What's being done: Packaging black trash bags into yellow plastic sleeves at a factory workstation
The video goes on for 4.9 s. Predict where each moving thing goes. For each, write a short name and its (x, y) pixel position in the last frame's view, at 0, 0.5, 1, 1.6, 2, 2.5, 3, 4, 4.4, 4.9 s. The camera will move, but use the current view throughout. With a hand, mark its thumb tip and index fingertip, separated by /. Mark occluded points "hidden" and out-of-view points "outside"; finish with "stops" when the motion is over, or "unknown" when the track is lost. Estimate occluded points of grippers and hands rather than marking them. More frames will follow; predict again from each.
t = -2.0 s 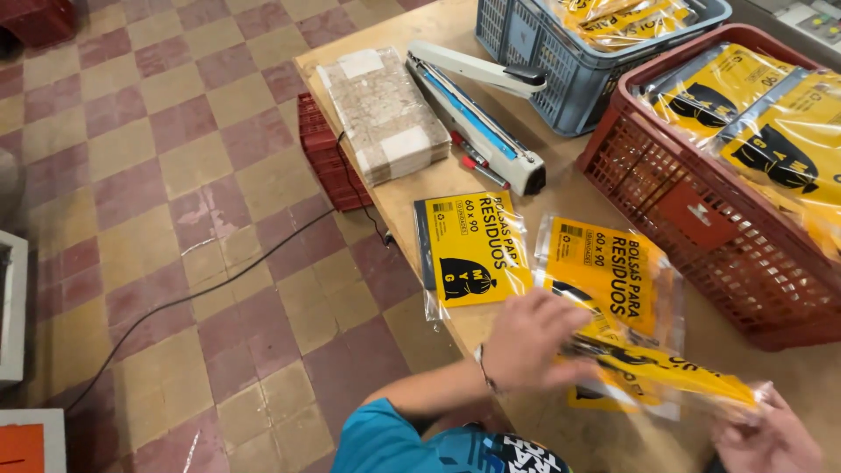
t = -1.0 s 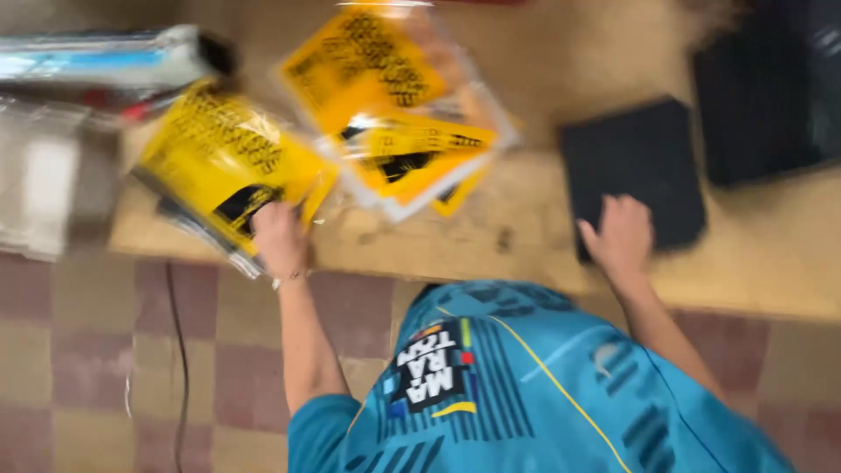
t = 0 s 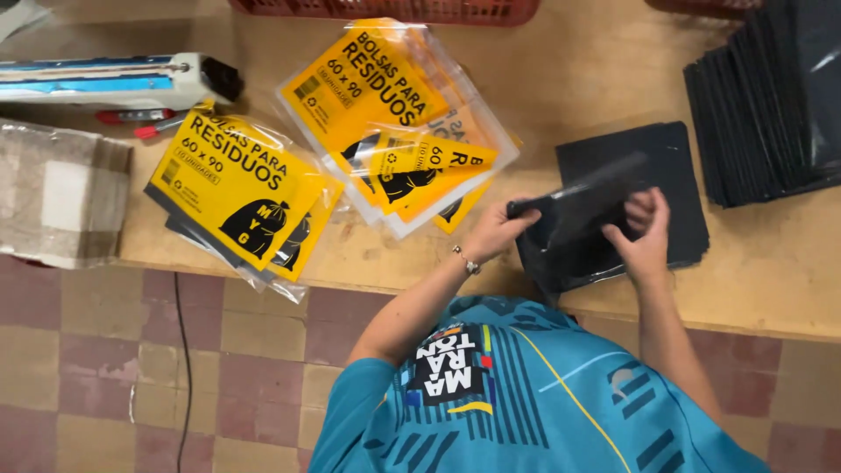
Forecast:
folded black trash bags: (585, 221) (561, 225) (562, 224) (562, 225) (562, 223) (569, 228) (531, 222) (523, 214) (533, 221) (498, 223)
yellow printed plastic sleeve: (374, 105) (369, 105) (367, 108) (370, 112) (367, 115) (385, 128) (385, 139) (395, 135) (395, 138) (395, 130)
left hand: (538, 213)/(541, 202) (421, 147)/(428, 125) (410, 162)/(404, 141) (416, 171)/(411, 160) (417, 173)/(413, 173) (446, 193)/(439, 171) (438, 173)/(436, 177) (435, 179)/(437, 179) (434, 181)/(434, 182) (440, 178)/(431, 175)
right hand: (604, 225)/(656, 190) (601, 220)/(598, 213) (600, 220)/(600, 214) (600, 220)/(600, 212) (601, 220)/(601, 213) (609, 223)/(608, 217) (565, 217)/(566, 210) (550, 204)/(551, 201) (561, 207)/(561, 207) (519, 208)/(518, 205)

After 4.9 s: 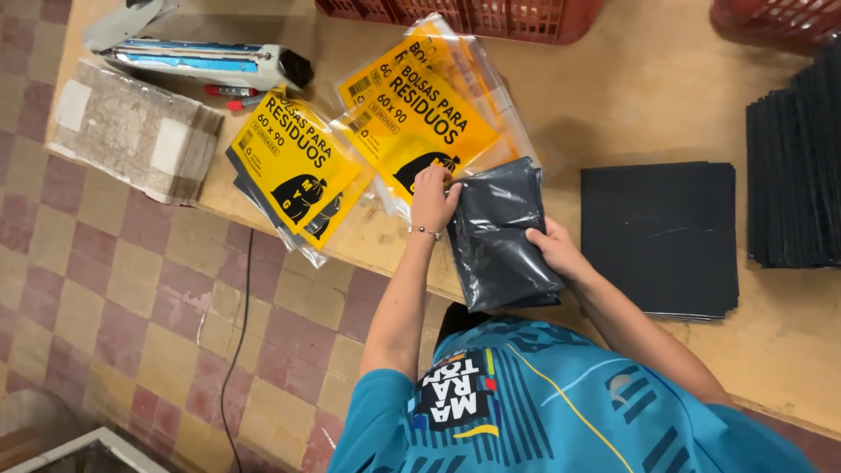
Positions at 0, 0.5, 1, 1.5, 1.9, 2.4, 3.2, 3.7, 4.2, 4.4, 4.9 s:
folded black trash bags: (503, 236) (517, 237) (514, 241) (473, 235) (475, 237) hidden hidden hidden hidden hidden hidden
yellow printed plastic sleeve: (418, 134) (409, 126) (421, 120) (438, 114) (447, 138) (381, 204) (287, 162) stops
folded black trash bags: (660, 239) (660, 239) (660, 239) (660, 239) (660, 239) (660, 239) (658, 237) (620, 244) (556, 270) (558, 263) (537, 239)
left hand: (459, 184)/(450, 181) (442, 176)/(437, 173) (450, 178)/(443, 168) (449, 186)/(457, 169) (408, 224)/(409, 215) (410, 282)/(379, 224) (331, 207)/(322, 195) (500, 219)/(495, 208) (535, 232)/(543, 219) (462, 175)/(464, 168) (448, 164)/(448, 163)
right hand: (526, 227)/(526, 224) (550, 239)/(551, 237) (544, 245)/(546, 240) (515, 181)/(530, 174) (525, 199)/(534, 198) (442, 226)/(443, 236) (593, 269)/(605, 249) (571, 281)/(566, 261) (587, 264)/(594, 261) (597, 255)/(599, 254) (579, 233)/(581, 235)

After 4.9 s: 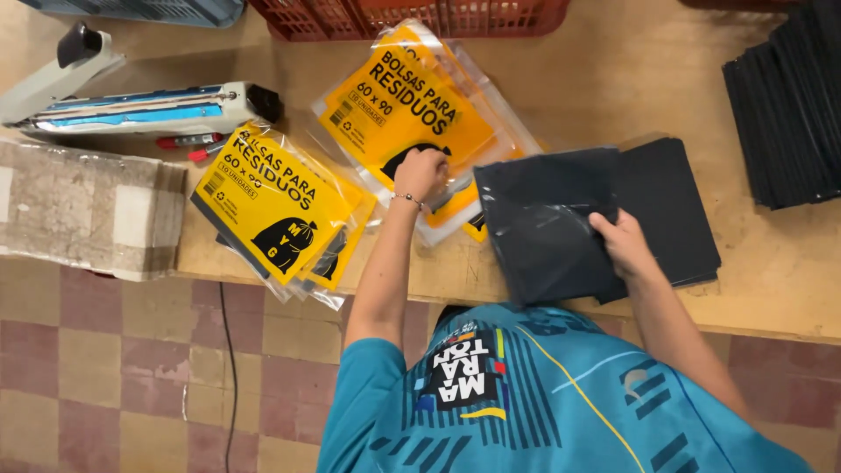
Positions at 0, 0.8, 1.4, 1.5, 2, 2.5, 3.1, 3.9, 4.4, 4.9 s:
folded black trash bags: (549, 226) (542, 226) (534, 224) (522, 230) (474, 238) (465, 241) (461, 238) (463, 290) hidden hidden
yellow printed plastic sleeve: (405, 118) (409, 125) (409, 124) (408, 126) (418, 124) (403, 129) (421, 125) (462, 212) (424, 183) (276, 186)
left hand: (445, 170)/(443, 169) (450, 178)/(449, 176) (460, 172)/(450, 171) (458, 173)/(454, 172) (457, 184)/(453, 184) (465, 167)/(465, 168) (441, 188)/(444, 179) (422, 283)/(419, 293) (313, 229)/(332, 216) (315, 232)/(312, 228)
right hand: (593, 212)/(595, 213) (583, 214)/(582, 216) (570, 213)/(569, 213) (556, 214)/(556, 216) (480, 202)/(481, 190) (484, 187)/(491, 177) (493, 154)/(500, 155) unknown

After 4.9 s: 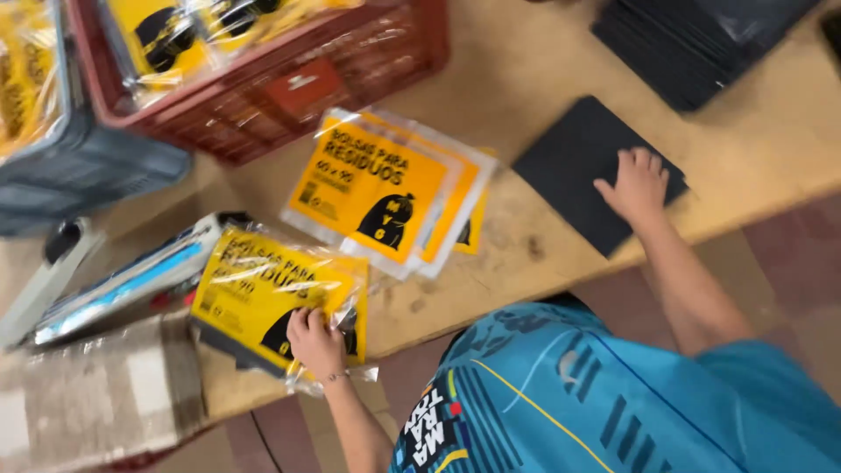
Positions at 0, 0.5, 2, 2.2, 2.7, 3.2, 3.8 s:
folded black trash bags: (598, 173) (587, 176) (509, 209) (507, 206) (517, 209) (504, 205) (464, 247)
left hand: (323, 320)/(319, 318) (429, 242)/(419, 226) (417, 196)/(414, 198) (420, 203)/(422, 204) (433, 202)/(421, 205) (426, 209)/(418, 188) (415, 213)/(417, 205)
right hand: (598, 186)/(620, 157) (602, 173)/(635, 159) (537, 198)/(530, 185) (533, 196)/(526, 184) (547, 195)/(538, 182) (533, 197)/(524, 185) (446, 172)/(455, 166)

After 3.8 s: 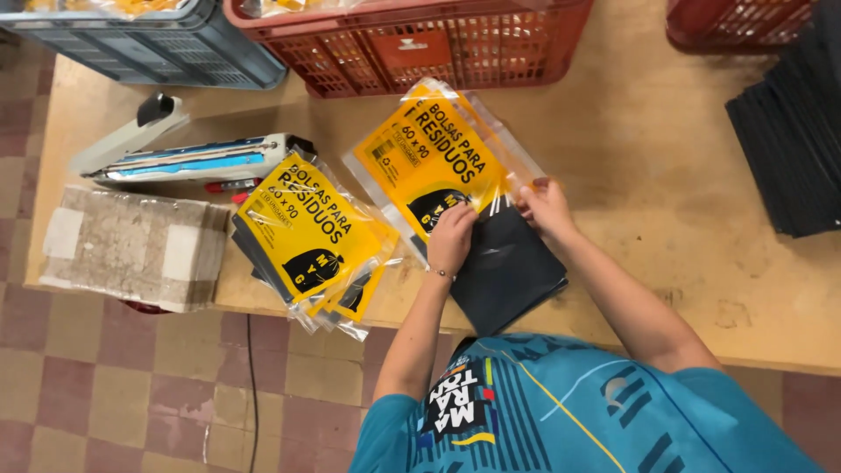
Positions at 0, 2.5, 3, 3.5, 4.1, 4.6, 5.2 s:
yellow printed plastic sleeve: (431, 164) (250, 215) (301, 230) stops
folded black trash bags: hidden hidden (664, 210) (638, 225) (635, 258) (621, 261) (616, 271)
left hand: (470, 218)/(475, 211) (247, 268)/(244, 259) (357, 261)/(330, 246) (564, 246)/(567, 214) (582, 211)/(586, 204) (465, 218)/(457, 212) (465, 206)/(457, 203)

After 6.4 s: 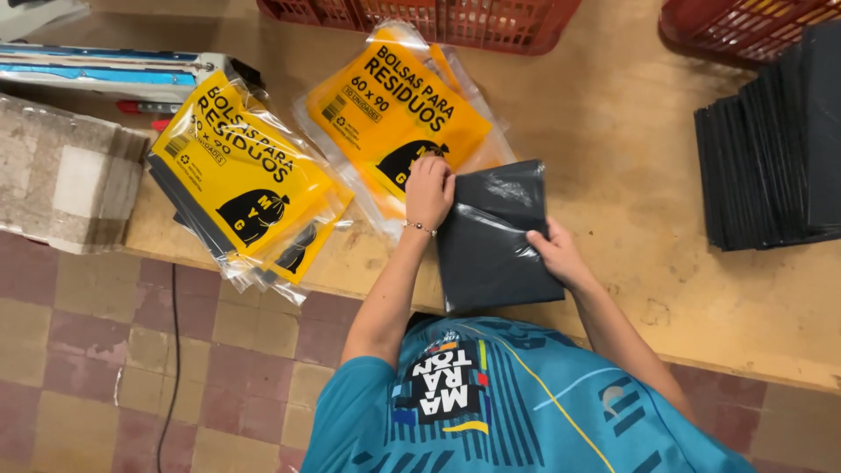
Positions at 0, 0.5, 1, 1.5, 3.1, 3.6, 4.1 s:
folded black trash bags: (497, 236) (466, 231) (448, 245) (457, 250) hidden hidden hidden
yellow printed plastic sleeve: (394, 121) (379, 126) (376, 133) (408, 153) (228, 176) (243, 185) (243, 185)
folded black trash bags: hidden hidden hidden hidden hidden (835, 163) (574, 235)
left hand: (453, 175)/(447, 174) (438, 190)/(435, 188) (460, 158)/(454, 157) (374, 243)/(375, 240) (317, 221)/(285, 200) (408, 240)/(407, 224) (428, 207)/(421, 191)
right hand: (528, 229)/(525, 215) (486, 139)/(498, 140) (465, 161)/(479, 145) (497, 203)/(499, 196) (800, 214)/(815, 195) (729, 221)/(731, 215) (594, 253)/(623, 240)

